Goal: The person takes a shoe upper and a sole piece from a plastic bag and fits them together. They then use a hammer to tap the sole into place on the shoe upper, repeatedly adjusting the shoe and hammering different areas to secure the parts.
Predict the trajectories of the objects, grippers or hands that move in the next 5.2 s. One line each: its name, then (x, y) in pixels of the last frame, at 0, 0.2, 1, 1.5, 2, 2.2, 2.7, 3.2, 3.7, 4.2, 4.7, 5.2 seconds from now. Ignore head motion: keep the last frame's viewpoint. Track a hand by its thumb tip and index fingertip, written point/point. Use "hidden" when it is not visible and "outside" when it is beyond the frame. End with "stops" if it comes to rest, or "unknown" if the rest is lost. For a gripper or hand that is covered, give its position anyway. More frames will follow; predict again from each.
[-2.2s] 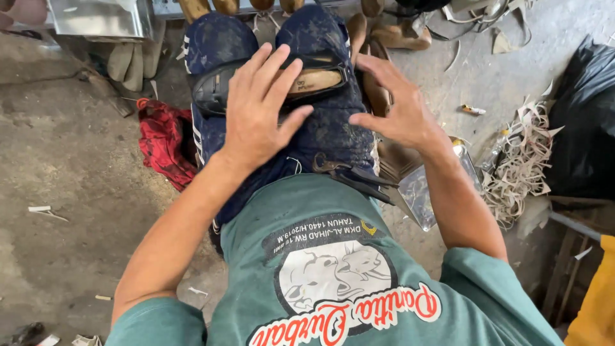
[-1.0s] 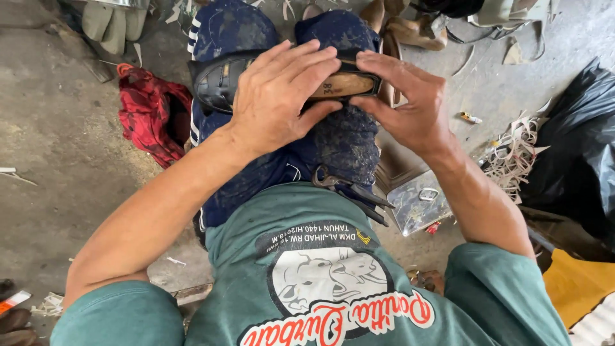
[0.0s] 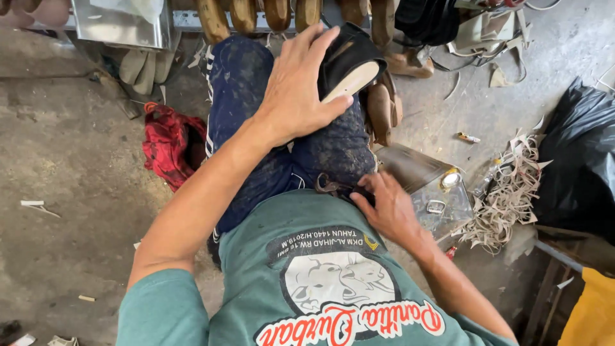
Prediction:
black leather shoe on a wooden last: (344, 69) (341, 72) (337, 124) (314, 110) (310, 117) (312, 112) (302, 105) (296, 100) (300, 101) (331, 196) (298, 148) (297, 138)
metal pincers with black handles: (348, 190) (354, 193) (372, 184) (349, 159) (359, 195) stops
left hand: (345, 96)/(332, 31) (351, 91)/(330, 7) (347, 137)/(323, 84) (326, 121)/(293, 59) (330, 139)/(317, 102) (324, 129)/(314, 97) (338, 111)/(331, 89) (337, 113)/(326, 80) (329, 115)/(325, 82) (270, 251)/(289, 151) (253, 123)/(310, 108) (243, 117)/(308, 108)
right hand: (356, 188)/(364, 176) (364, 194)/(360, 191) (367, 207)/(368, 216) (348, 186)/(359, 181) (392, 156)/(393, 137) (380, 129)/(388, 93) (356, 112)/(348, 79) (345, 110)/(346, 78) (343, 120)/(339, 72) (392, 195)/(365, 163) (330, 71)/(341, 37) (336, 67)/(340, 47)

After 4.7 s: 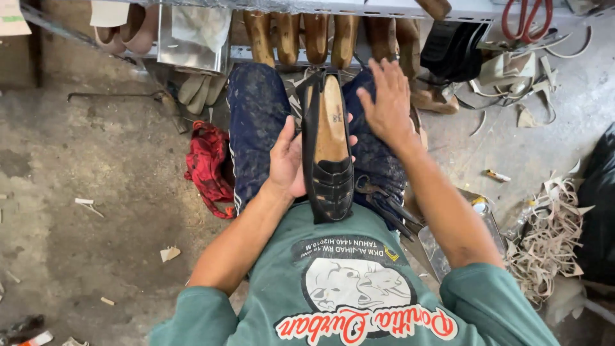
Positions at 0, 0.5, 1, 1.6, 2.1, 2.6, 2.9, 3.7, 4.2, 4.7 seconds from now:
black leather shoe on a wooden last: (328, 144) (327, 137) (325, 133) (297, 111) (310, 121) (325, 123) (329, 115) (297, 77) (320, 97) (332, 108)
metal pincers with black handles: (384, 202) (384, 202) (384, 202) (384, 202) (393, 200) (395, 114) (359, 46) (381, 119) (339, 159) (362, 172)
left hand: (292, 118)/(341, 110) (283, 114)/(339, 111) (281, 109)/(338, 109) (231, 120)/(294, 85) (299, 152)/(323, 115) (309, 147)/(304, 132) (318, 60)/(315, 53) (296, 85)/(280, 49) (316, 116)/(301, 86) (327, 152)/(318, 123)
right hand: (360, 86)/(371, 58) (365, 87)/(370, 70) (366, 86)/(372, 70) (393, 106)/(392, 91) (403, 208)/(406, 200) (380, 131)/(377, 115) (337, 74)/(351, 65) (364, 141)/(356, 134) (339, 181)/(309, 174) (373, 195)/(339, 206)

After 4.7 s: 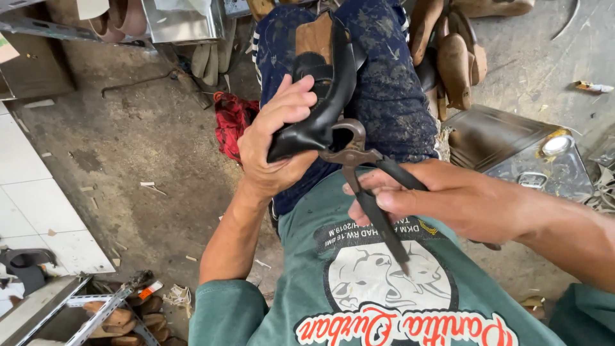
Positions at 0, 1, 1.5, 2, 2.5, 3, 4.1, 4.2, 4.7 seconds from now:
black leather shoe on a wooden last: (319, 86) (294, 59) (302, 67) (312, 74) (303, 64) (295, 58) (295, 57) (287, 61) (285, 56)
metal pincers with black handles: (365, 171) (321, 133) (346, 130) (352, 157) (335, 139) (325, 139) (324, 131) (322, 137) (318, 136)
left hand: (323, 144)/(304, 111) (289, 101)/(254, 67) (293, 110)/(267, 78) (306, 135)/(278, 103) (290, 124)/(264, 90) (284, 108)/(254, 81) (279, 118)/(254, 79) (278, 128)/(252, 79) (258, 95)/(247, 71)
right hand: (382, 200)/(348, 207) (334, 154)/(307, 148) (362, 151)/(347, 161) (356, 175)/(353, 197) (342, 158)/(326, 168) (329, 158)/(325, 142) (326, 144)/(330, 131) (324, 144)/(327, 129) (332, 148)/(326, 132)

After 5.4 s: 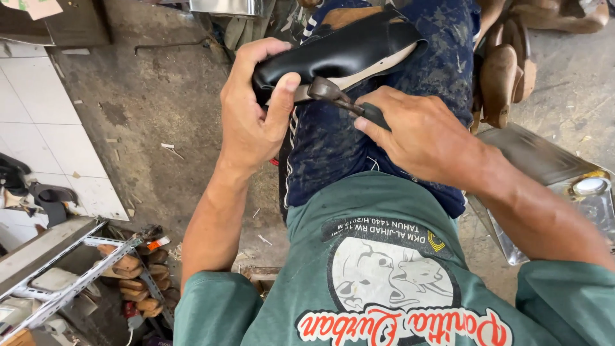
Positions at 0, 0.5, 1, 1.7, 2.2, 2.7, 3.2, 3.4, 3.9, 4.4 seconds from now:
black leather shoe on a wooden last: (338, 56) (341, 57) (340, 76) (351, 57) (349, 67) (347, 86) (360, 90) (357, 93) (345, 97) (347, 98)
metal pincers with black handles: (350, 104) (349, 109) (349, 126) (342, 117) (351, 144) (443, 183) stops
hammer with a wooden handle: hidden hidden hidden hidden hidden hidden hidden (438, 60) (365, 103) (365, 91)
left hand: (291, 76)/(284, 50) (296, 73)/(286, 51) (314, 105)/(297, 79) (307, 83)/(290, 60) (313, 102)/(298, 78) (309, 93)/(294, 75) (327, 76)/(320, 69) (336, 101)/(321, 71) (336, 100)/(319, 69) (335, 96)/(319, 62)
right hand: (360, 124)/(360, 112) (347, 114)/(353, 104) (354, 140)/(360, 128) (349, 131)/(345, 119) (353, 149)/(359, 146) (439, 129)/(444, 93) unknown

